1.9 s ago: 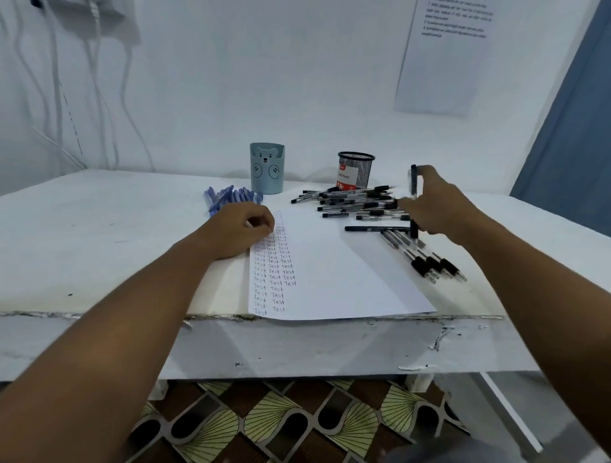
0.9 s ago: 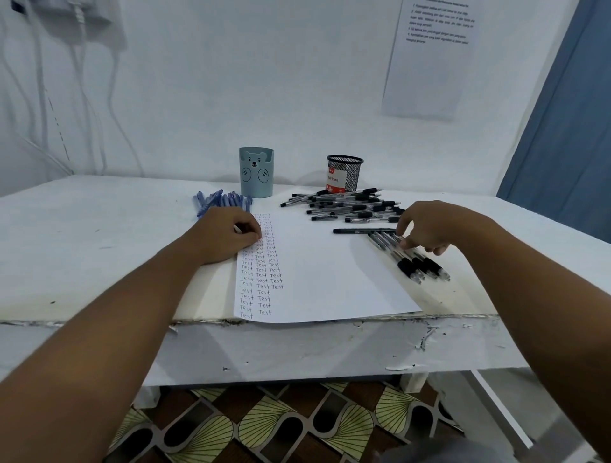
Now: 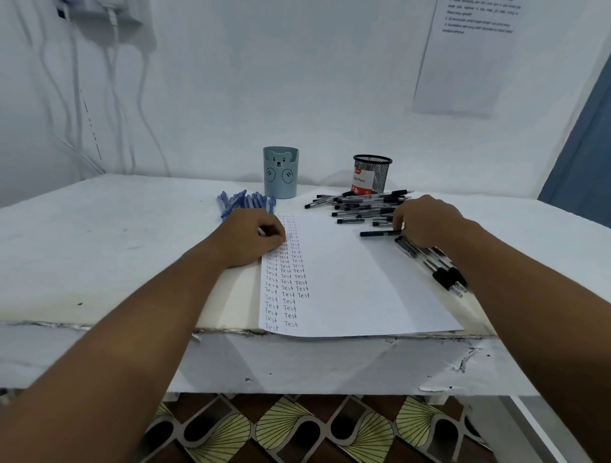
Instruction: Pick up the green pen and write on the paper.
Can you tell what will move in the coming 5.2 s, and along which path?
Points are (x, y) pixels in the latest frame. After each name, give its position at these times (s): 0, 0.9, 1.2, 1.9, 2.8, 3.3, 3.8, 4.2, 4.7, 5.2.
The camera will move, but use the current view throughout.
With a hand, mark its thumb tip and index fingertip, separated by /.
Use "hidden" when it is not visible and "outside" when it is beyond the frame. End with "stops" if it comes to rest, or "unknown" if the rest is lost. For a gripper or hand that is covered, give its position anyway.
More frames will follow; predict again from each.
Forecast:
dark green pen: (391, 233) (345, 245) (338, 252) (337, 255) (340, 252) (345, 250) (347, 248) (352, 237) (333, 206) (316, 212)
white sheet of paper with handwriting: (342, 273) (342, 273) (342, 273) (342, 273) (342, 273) (342, 273) (342, 273) (342, 273) (342, 269) (330, 266)
left hand: (279, 239)/(284, 238) (279, 239)/(284, 240) (290, 248)/(289, 245) (293, 248)/(288, 245) (292, 249)/(289, 245) (292, 249)/(289, 244) (290, 247)/(288, 245) (284, 235)/(286, 233) (297, 221)/(302, 174) (282, 223)/(287, 175)
right hand: (407, 227)/(395, 225) (321, 263)/(340, 240) (315, 278)/(330, 248) (313, 283)/(329, 254) (316, 282)/(332, 254) (320, 278)/(337, 250) (321, 276)/(337, 250) (329, 242)/(329, 240) (331, 219)/(335, 225) (315, 224)/(323, 225)

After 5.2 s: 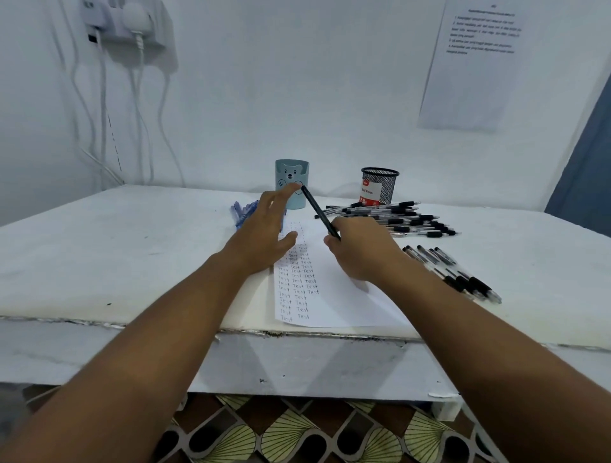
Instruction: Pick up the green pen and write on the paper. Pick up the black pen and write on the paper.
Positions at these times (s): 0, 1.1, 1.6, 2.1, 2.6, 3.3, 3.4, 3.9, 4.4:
dark green pen: (327, 221) (441, 221) outside outside outside hidden hidden hidden hidden
white sheet of paper with handwriting: (340, 273) (356, 269) stops
left hand: (295, 232)/(299, 186) (390, 219)/(381, 219) (599, 288)/(592, 281) outside outside outside outside (557, 357)/(537, 355) (360, 251)/(360, 252)
right hand: (326, 232)/(333, 233) (481, 229)/(473, 223) outside outside outside outside outside outside (467, 252)/(455, 245)

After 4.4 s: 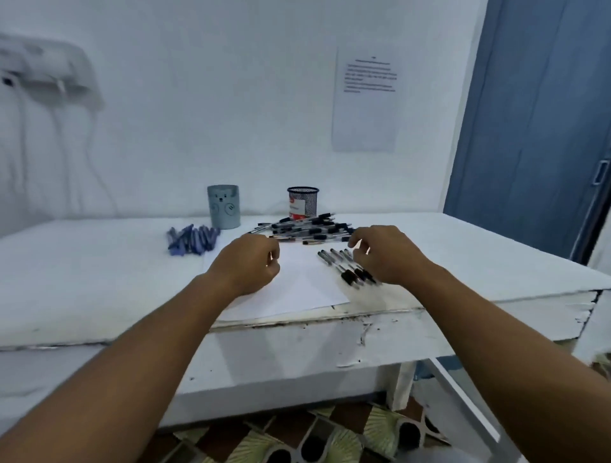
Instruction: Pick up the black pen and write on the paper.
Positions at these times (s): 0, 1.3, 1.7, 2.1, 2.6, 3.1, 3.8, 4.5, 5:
black pen with clear barrel: hidden (322, 242) (320, 236) (306, 220) (296, 206) (290, 220) (254, 255) stops
white sheet of paper with handwriting: (279, 278) (274, 288) (271, 287) (267, 284) (258, 279) stops
left hand: (274, 258)/(276, 259) (254, 257)/(244, 254) (254, 254)/(247, 251) (248, 250)/(250, 253) (245, 255)/(247, 254) (245, 254)/(247, 253) (241, 260)/(245, 259) stops
right hand: (356, 249)/(350, 245) (313, 242)/(310, 238) (315, 235)/(308, 234) (302, 215)/(296, 210) (287, 196)/(287, 178) (284, 202)/(290, 188) (233, 273)/(243, 263) (235, 286)/(248, 264) (233, 285)/(244, 263)

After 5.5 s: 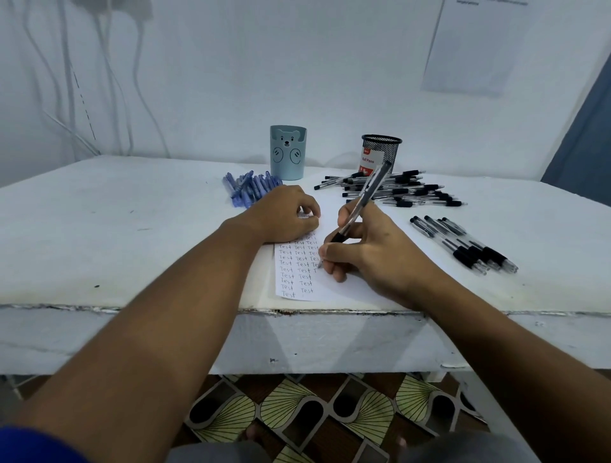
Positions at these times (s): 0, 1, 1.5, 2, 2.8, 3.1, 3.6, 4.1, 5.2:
black pen with clear barrel: (357, 214) (365, 214) (360, 213) (367, 211) (374, 214) (393, 202) (450, 206) (456, 235) hidden
white sheet of paper with handwriting: (343, 245) (343, 245) (343, 245) (343, 245) (343, 245) (343, 245) (343, 245) (364, 241) (359, 246)
left hand: (316, 218)/(321, 217) (316, 217)/(320, 216) (310, 213)/(316, 215) (301, 203)/(305, 209) (299, 203)/(303, 210) (281, 199)/(297, 198) (304, 212)/(295, 224) (308, 220)/(312, 216) (311, 208)/(304, 207)
right hand: (326, 251)/(342, 226) (332, 253)/(347, 224) (330, 254)/(345, 226) (337, 227)/(353, 218) (376, 187)/(373, 201) (400, 178)/(392, 191) (420, 201)/(441, 207) (423, 230)/(449, 220) (389, 203)/(382, 193)

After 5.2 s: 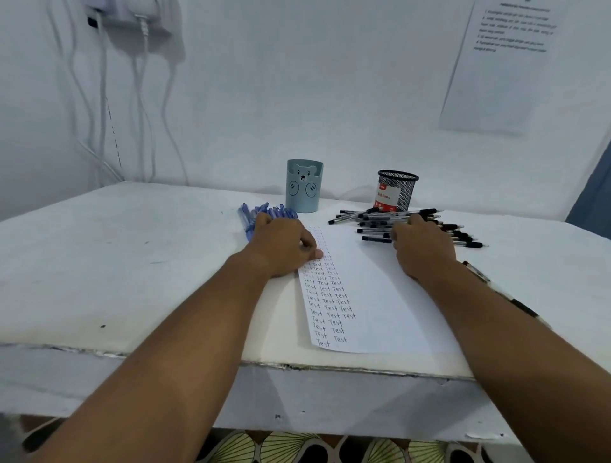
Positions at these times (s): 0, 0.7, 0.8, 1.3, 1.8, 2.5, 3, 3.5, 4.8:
black pen with clear barrel: (392, 241) (404, 207) (406, 210) (404, 236) (388, 275) (392, 277) (391, 279) (392, 276) (397, 275)
left hand: (325, 246)/(319, 243) (321, 241)/(322, 243) (322, 245)/(321, 243) (324, 257)/(326, 253) (340, 271)/(332, 260) (338, 259)/(333, 258) (332, 257)/(332, 259) stops
right hand: (406, 242)/(399, 231) (394, 206)/(405, 141) (397, 209)/(408, 148) (390, 214)/(385, 231) (350, 301)/(370, 272) (351, 301)/(372, 275) (350, 301)/(371, 276) (353, 303)/(372, 274) (359, 301)/(377, 273)

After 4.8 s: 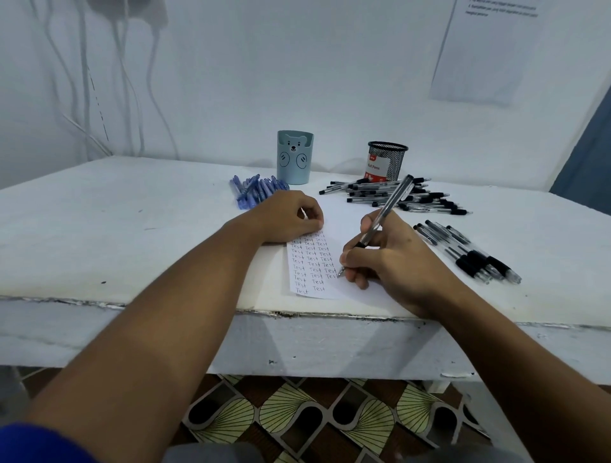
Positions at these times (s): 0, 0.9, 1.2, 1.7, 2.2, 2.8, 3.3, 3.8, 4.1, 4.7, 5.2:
black pen with clear barrel: (376, 224) (391, 225) (398, 214) (425, 224) (434, 221) (462, 216) (468, 243) hidden hidden hidden hidden
black pen with clear barrel: hidden hidden hidden hidden hidden hidden hidden hidden (426, 209) (433, 214) (427, 167)
left hand: (322, 223)/(323, 224) (328, 209)/(322, 223) (328, 209)/(322, 223) (328, 210)/(322, 224) (327, 210)/(323, 224) (327, 212)/(321, 221) (327, 212)/(322, 220) (318, 205)/(315, 217) (316, 205)/(313, 215) (316, 206)/(313, 215) (315, 206)/(315, 211)
right hand: (345, 259)/(362, 231) (391, 208)/(381, 213) (402, 194)/(389, 205) (427, 210)/(417, 198) (432, 210)/(428, 209) (453, 196)/(445, 196) (463, 229)/(459, 230) (443, 209)/(434, 213) (439, 210)/(423, 207) (433, 213)/(422, 210) (416, 158)/(414, 153)

